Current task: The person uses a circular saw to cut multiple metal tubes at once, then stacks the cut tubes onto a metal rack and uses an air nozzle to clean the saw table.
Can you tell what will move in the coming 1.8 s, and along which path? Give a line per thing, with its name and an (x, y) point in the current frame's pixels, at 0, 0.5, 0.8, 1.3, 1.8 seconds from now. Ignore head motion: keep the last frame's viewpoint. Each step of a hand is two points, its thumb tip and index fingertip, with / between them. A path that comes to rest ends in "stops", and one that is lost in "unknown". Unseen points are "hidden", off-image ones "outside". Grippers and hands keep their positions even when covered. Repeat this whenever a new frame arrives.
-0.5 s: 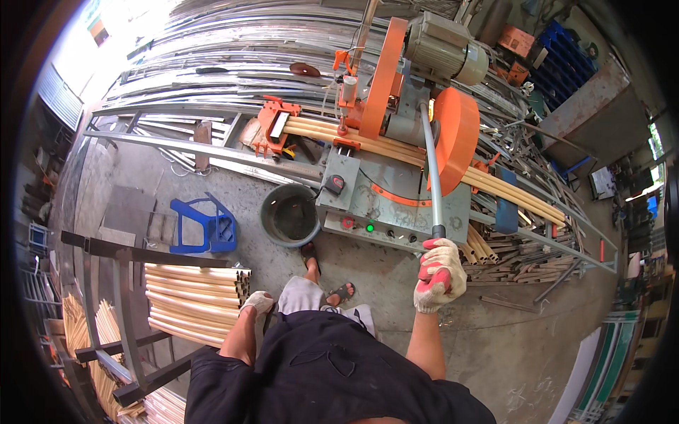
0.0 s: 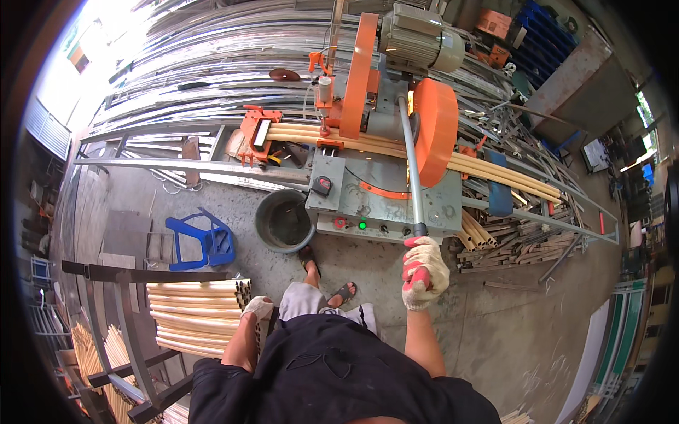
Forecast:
orange circular saw head with lever handle: (401, 119) (395, 115) (385, 105) (389, 62) hidden
left hand: (271, 304)/(272, 307) (273, 301)/(273, 302) (271, 296)/(272, 298) (282, 170)/(284, 156) (294, 146)/(303, 132)

